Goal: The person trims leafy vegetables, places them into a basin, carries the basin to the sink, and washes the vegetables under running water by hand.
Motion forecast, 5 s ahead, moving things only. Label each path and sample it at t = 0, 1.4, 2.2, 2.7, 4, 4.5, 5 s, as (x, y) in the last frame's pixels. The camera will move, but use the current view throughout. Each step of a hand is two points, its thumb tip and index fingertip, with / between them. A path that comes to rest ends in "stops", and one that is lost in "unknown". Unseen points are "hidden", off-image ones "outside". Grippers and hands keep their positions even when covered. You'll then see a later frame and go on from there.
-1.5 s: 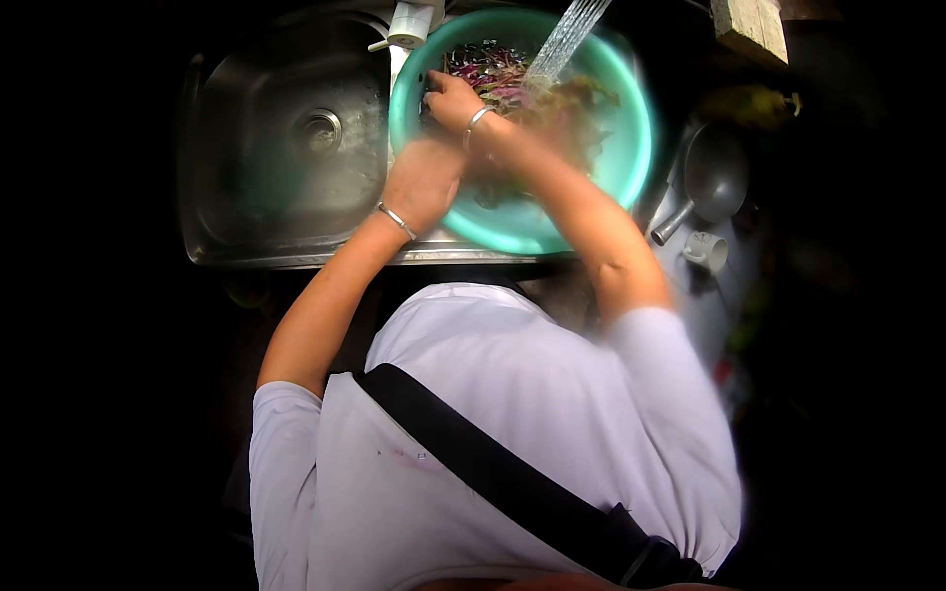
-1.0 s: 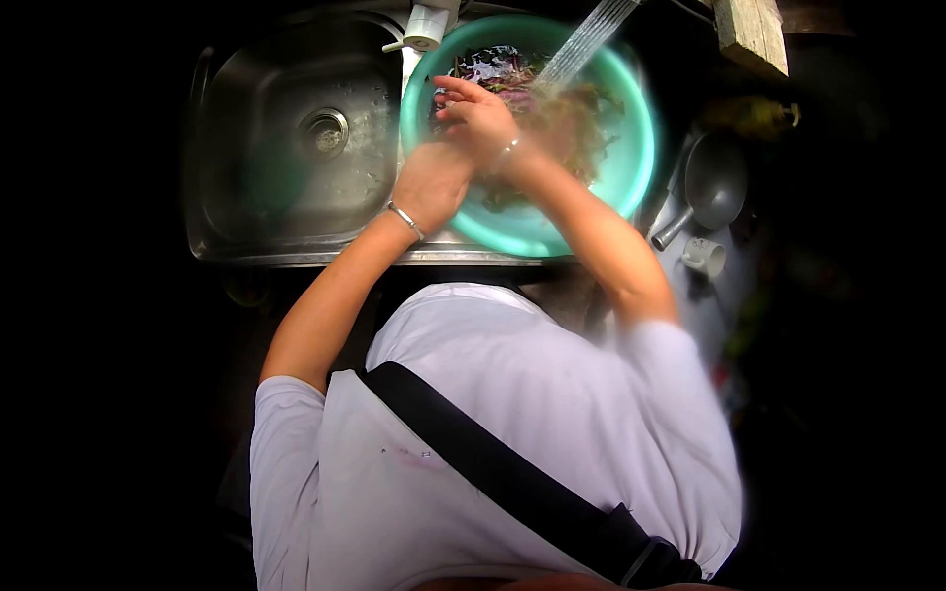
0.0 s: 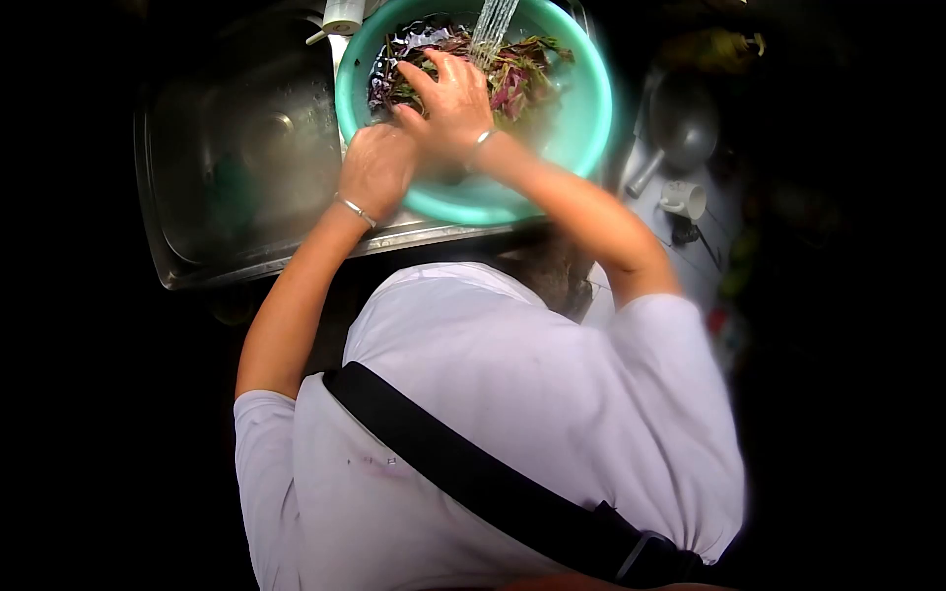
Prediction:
bunch of red-green leafy vegetables: (470, 81) (405, 99) (391, 103) (363, 99) (134, 239) (151, 227) (136, 224)
dark green cloth: (231, 199) (231, 199) (228, 189) (198, 129) (217, 142) stops
left hand: (413, 153)/(420, 136) (366, 183)/(373, 167) (195, 224)/(194, 211) (105, 175)/(102, 173) (149, 249)/(154, 242) (127, 239)/(140, 228) (96, 230)/(116, 205)
right hand: (400, 114)/(404, 65) (458, 67)/(451, 47) (380, 131)/(363, 96) (350, 132)/(328, 91) (112, 249)/(106, 212) (95, 275)/(97, 234) (109, 231)/(104, 198)

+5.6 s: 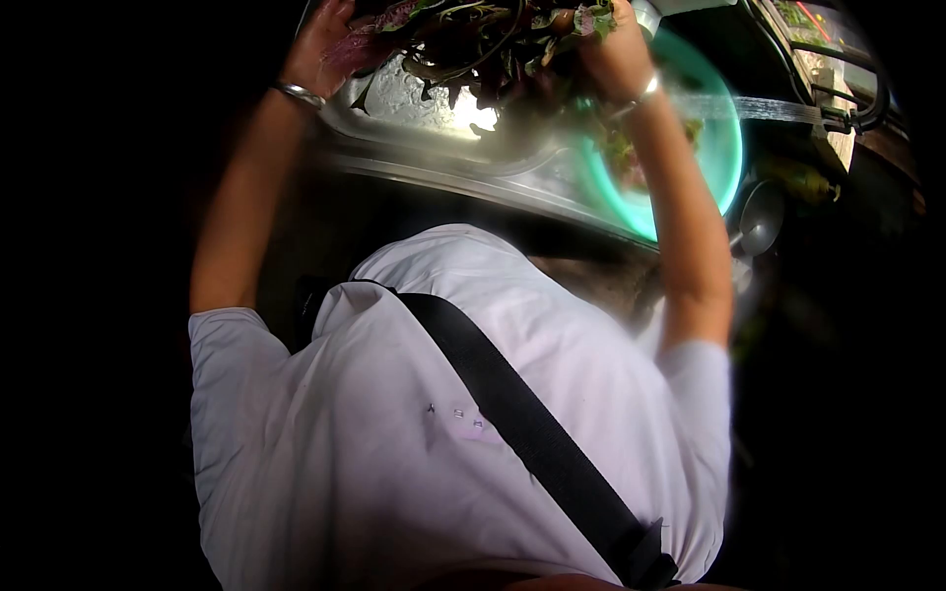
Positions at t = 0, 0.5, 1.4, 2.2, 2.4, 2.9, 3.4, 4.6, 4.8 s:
bunch of red-green leafy vegetables: (480, 41) (506, 69) (741, 141) (728, 116) (723, 126) (688, 123) (753, 120) (591, 88) (583, 101)
left hand: (327, 1)/outside (444, 64)/(444, 61) (696, 11)/(677, 13) (744, 72)/(742, 58) (726, 95)/(735, 79) (720, 156)/(695, 114) (760, 145)/(769, 120) (643, 110)/(654, 87) (690, 113)/(706, 96)
right hand: (539, 16)/outside (537, 109)/(514, 74) (786, 198)/(781, 191) (733, 125)/(726, 110) (744, 105)/(747, 93) (713, 132)/(694, 128) (787, 157)/(771, 139) (757, 152)/(752, 145) (730, 148)/(723, 135)

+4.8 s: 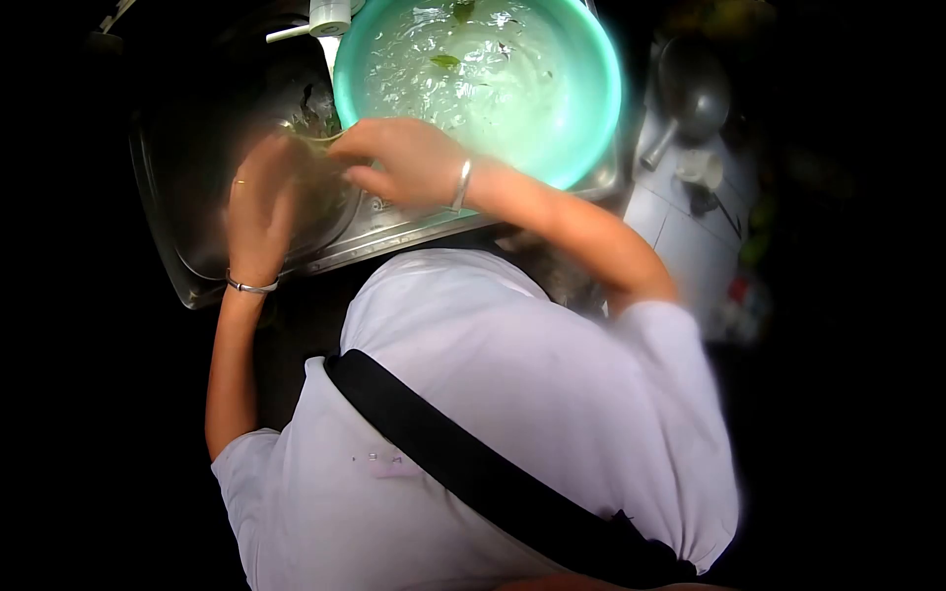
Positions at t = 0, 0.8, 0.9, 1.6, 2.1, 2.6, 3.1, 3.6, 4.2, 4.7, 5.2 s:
teal plastic basin: (477, 86) (486, 89) (485, 90) (524, 120) (558, 154) (570, 160) (575, 157) (559, 134) (543, 171) (556, 195) (590, 191)
left hand: (284, 188)/(285, 146) (377, 80)/(358, 91) (382, 83)/(365, 97) (399, 125)/(388, 144) (421, 169)/(411, 187) (434, 176)/(422, 197) (434, 180)/(425, 200) (420, 191)/(418, 209) (442, 227)/(439, 239) (236, 75)/(260, 71) (310, 83)/(339, 113)
right hand: (361, 167)/(349, 156) (612, 100)/(618, 106) (614, 104)/(619, 106) (664, 138)/(674, 135) (697, 171)/(703, 172) (707, 170)/(712, 174) (708, 145)/(713, 153) (684, 31)/(705, 44) outside (770, 157)/(772, 162) (760, 152)/(758, 156)

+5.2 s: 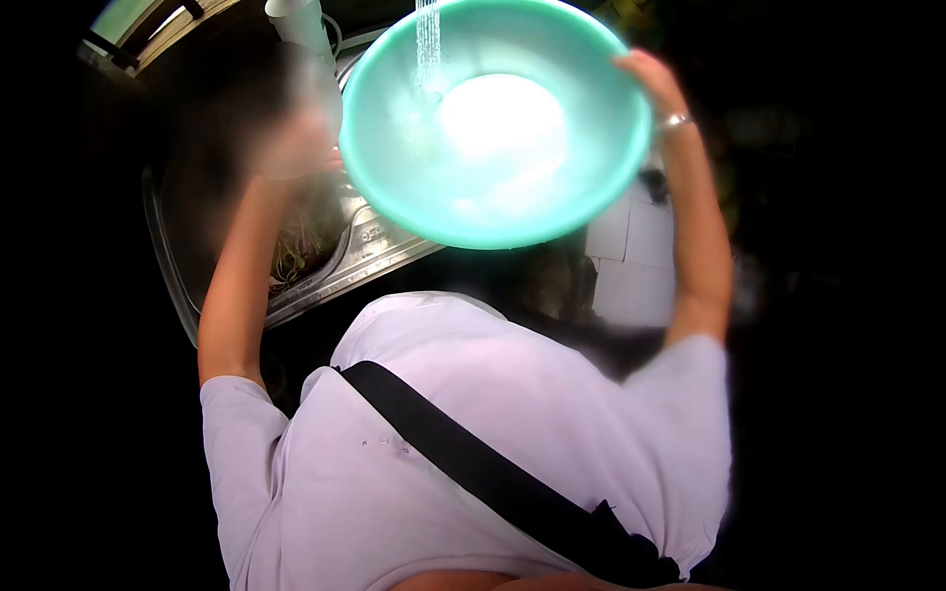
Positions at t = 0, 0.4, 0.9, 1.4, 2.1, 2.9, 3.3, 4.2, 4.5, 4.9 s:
teal plastic basin: (495, 121) (445, 126) (503, 107) (504, 83) (477, 109) (439, 123) stops
bunch of red-green leafy vegetables: (303, 236) (303, 236) (303, 236) (303, 236) (303, 236) (267, 223) (290, 148) (219, 269) (230, 247) (229, 236)
left hand: (310, 101)/(329, 122) (324, 50)/(339, 67) (343, 137)/(353, 136) (244, 226)/(246, 216) (272, 279)/(269, 205) (255, 246)/(254, 225) (283, 165)/(285, 147) (196, 305)/(196, 293) (231, 277)/(213, 251) (239, 261)/(243, 249)
right hand: (611, 59)/(616, 64) (570, 103)/(560, 100) (622, 28)/(617, 37) outside (530, 75)/(534, 82) (509, 110)/(509, 115) (521, 118)/(528, 120) (233, 258)/(234, 223) (230, 243)/(249, 213) (243, 248)/(257, 240)

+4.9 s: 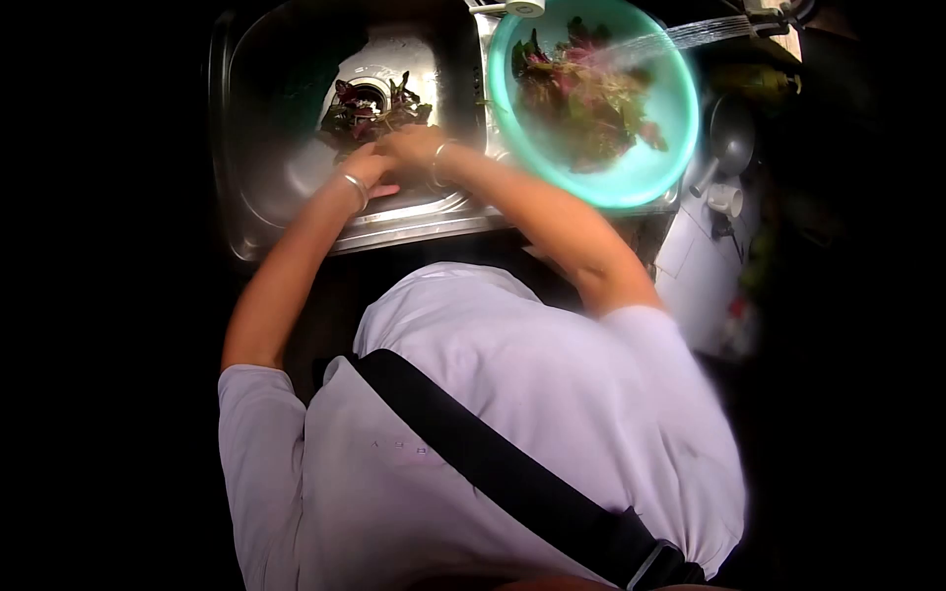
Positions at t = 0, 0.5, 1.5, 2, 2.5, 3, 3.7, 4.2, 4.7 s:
bunch of red-green leafy vegetables: (375, 121) (646, 107) (707, 140) (710, 153) (704, 174) (659, 164) (643, 130) (677, 137) (720, 171)
left hand: (401, 160)/(396, 145) (623, 176)/(613, 125) (668, 200)/(665, 180) (737, 208)/(735, 197) (760, 205)/(762, 199) (716, 195)/(709, 187) (575, 75)/(560, 51) (657, 109)/(655, 102) (708, 161)/(710, 153)
right hand: (389, 143)/(397, 139) (633, 137)/(634, 98) (695, 128)/(690, 120) (782, 180)/(780, 173) (775, 216)/(780, 209) (738, 208)/(741, 201) (711, 158)/(707, 151) (706, 127)/(700, 112) (727, 158)/(722, 152)

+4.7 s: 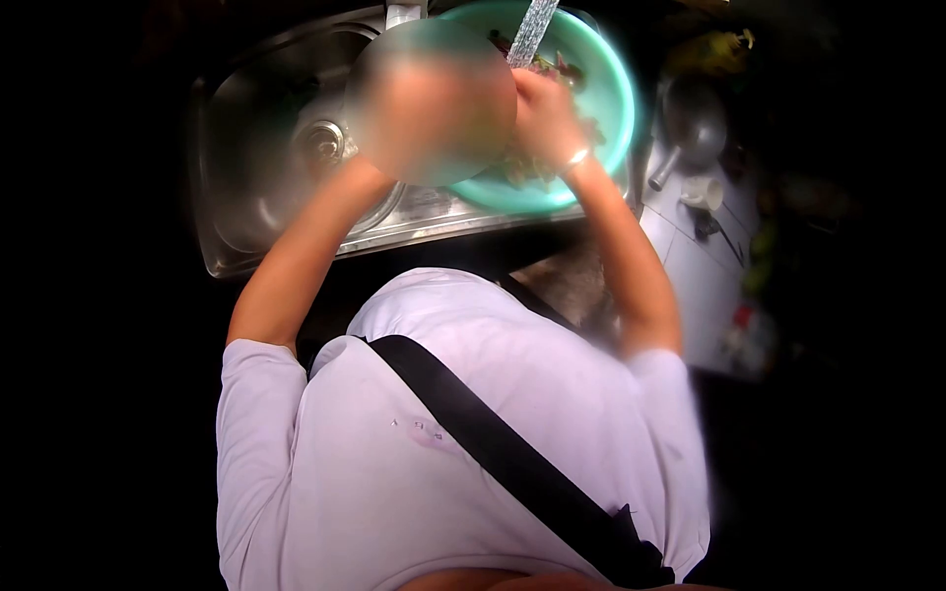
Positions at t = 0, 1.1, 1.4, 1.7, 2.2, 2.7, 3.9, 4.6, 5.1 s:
bunch of red-green leafy vegetables: (532, 111) (496, 108) (475, 107) (442, 105) (439, 89) (413, 81) (484, 74) (489, 84) (480, 95)
left hand: (466, 100)/(468, 91) (487, 71)/(484, 67) (472, 71)/(470, 51) (332, 82)/(339, 66) (291, 170)/(286, 162) (287, 167)/(286, 152) (386, 91)/(393, 67) (305, 189)/(309, 180) (299, 200)/(301, 191)
right hand: (498, 88)/(496, 85) (516, 65)/(508, 65) (494, 62)/(488, 64) (441, 130)/(434, 101) (461, 109)/(450, 77) (424, 100)/(421, 81) (527, 114)/(526, 91) (514, 87)/(508, 56) (525, 63)/(540, 46)

